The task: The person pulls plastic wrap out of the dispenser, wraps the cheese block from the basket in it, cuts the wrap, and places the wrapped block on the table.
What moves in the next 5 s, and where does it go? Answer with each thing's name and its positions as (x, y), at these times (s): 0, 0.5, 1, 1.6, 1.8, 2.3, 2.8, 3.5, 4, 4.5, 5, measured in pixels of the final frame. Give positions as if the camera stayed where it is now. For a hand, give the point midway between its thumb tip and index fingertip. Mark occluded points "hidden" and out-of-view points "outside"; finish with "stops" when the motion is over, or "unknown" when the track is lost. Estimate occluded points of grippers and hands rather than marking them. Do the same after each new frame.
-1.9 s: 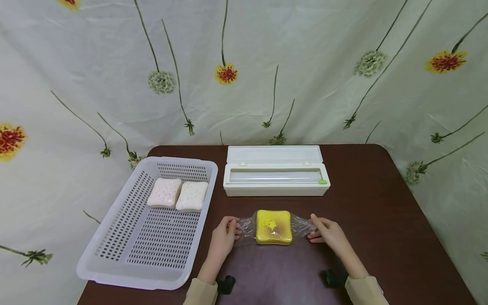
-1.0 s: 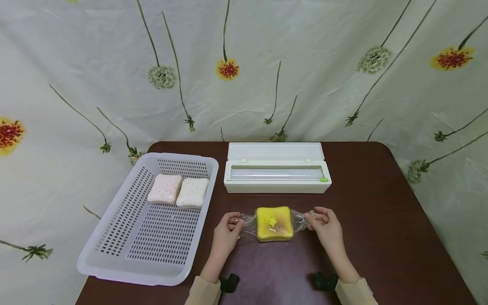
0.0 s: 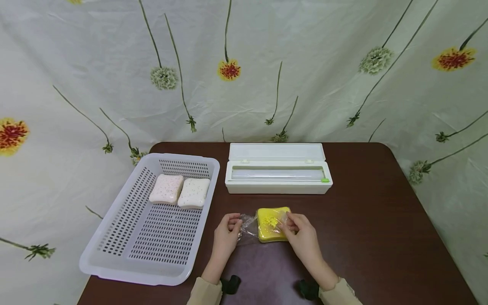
yellow cheese block in plastic wrap: (274, 225) (275, 224) (276, 224) (274, 224) (274, 224) (274, 223) (276, 224) (276, 220) (278, 225) (280, 227) (304, 216)
left hand: (231, 218) (231, 218) (241, 213) (257, 221) (261, 227) (258, 225) (251, 228) (261, 221) (256, 212) (254, 212) (249, 212)
right hand: (273, 219) (272, 223) (271, 224) (270, 225) (271, 227) (273, 227) (278, 228) (274, 221) (277, 217) (280, 216) (306, 209)

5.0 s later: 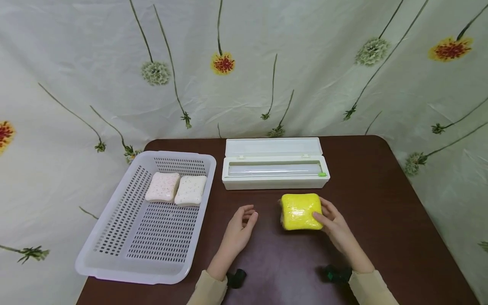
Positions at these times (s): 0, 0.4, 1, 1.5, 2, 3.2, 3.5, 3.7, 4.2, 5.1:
yellow cheese block in plastic wrap: (301, 212) (342, 202) (362, 193) stops
left hand: (246, 209) (242, 209) (240, 210) (241, 212) (241, 212) (232, 178) (226, 173) (227, 172) (228, 172) (227, 165)
right hand: (304, 205) (347, 197) (368, 190) (373, 187) (363, 179) (299, 175) (302, 171) (303, 170) (304, 166) (305, 162)

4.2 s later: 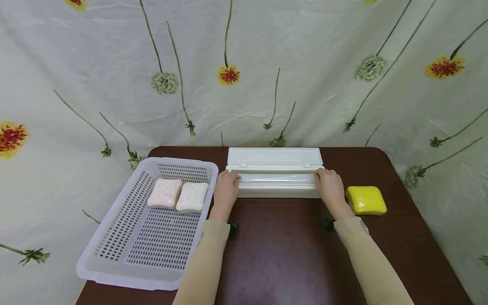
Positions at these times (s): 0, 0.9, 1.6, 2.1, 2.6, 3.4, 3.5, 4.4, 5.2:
clear plastic wrap sheet: (277, 179) (277, 177) (279, 170) (281, 157) (284, 145) (286, 138) (286, 139) (287, 154) (286, 217)
left hand: (230, 179) (229, 171) (228, 160) (226, 142) (219, 119) (214, 105) (214, 105) (205, 120) (199, 239)
right hand: (305, 175) (306, 171) (313, 158) (325, 138) (337, 114) (352, 99) (353, 99) (369, 131) (366, 253)

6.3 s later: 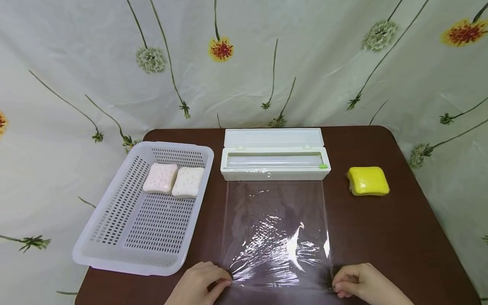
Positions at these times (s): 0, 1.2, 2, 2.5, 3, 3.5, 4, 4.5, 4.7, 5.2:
white speckled cheese block: (188, 182) (188, 182) (188, 182) (188, 182) (188, 182) (190, 181) (190, 181) (190, 179) (188, 176) (173, 166)
left hand: (222, 283) (223, 274) (189, 231) (161, 191) (171, 182) (178, 184) (177, 184) (178, 180) (175, 177) (161, 168)
right hand: (326, 288) (320, 280) (319, 279) (320, 280) (319, 281) (320, 278) (318, 276) stops

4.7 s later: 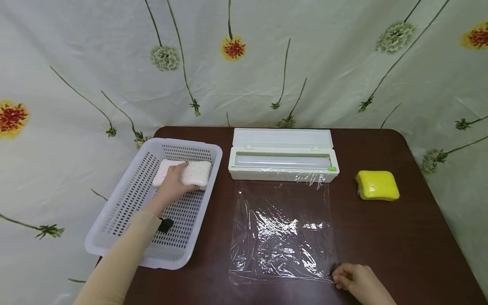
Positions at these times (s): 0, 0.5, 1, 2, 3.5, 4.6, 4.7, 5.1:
white speckled cheese block: (196, 174) (182, 162) (241, 203) (281, 224) stops
left hand: (183, 174) (170, 164) (227, 203) (270, 224) (260, 233) (229, 274) stops

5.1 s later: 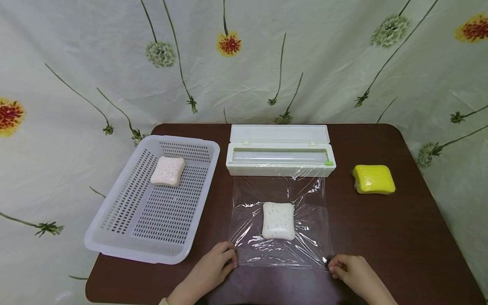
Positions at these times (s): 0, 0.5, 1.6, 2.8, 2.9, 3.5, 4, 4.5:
clear plastic wrap sheet: (280, 222) (279, 217) (279, 211) stops
left hand: (227, 265) (226, 252) (227, 219) (231, 227) (230, 228) (232, 238) (228, 236) (227, 233)
right hand: (319, 270) (322, 262) (316, 225) (306, 232) (307, 232) (307, 241) (308, 240) (311, 238)

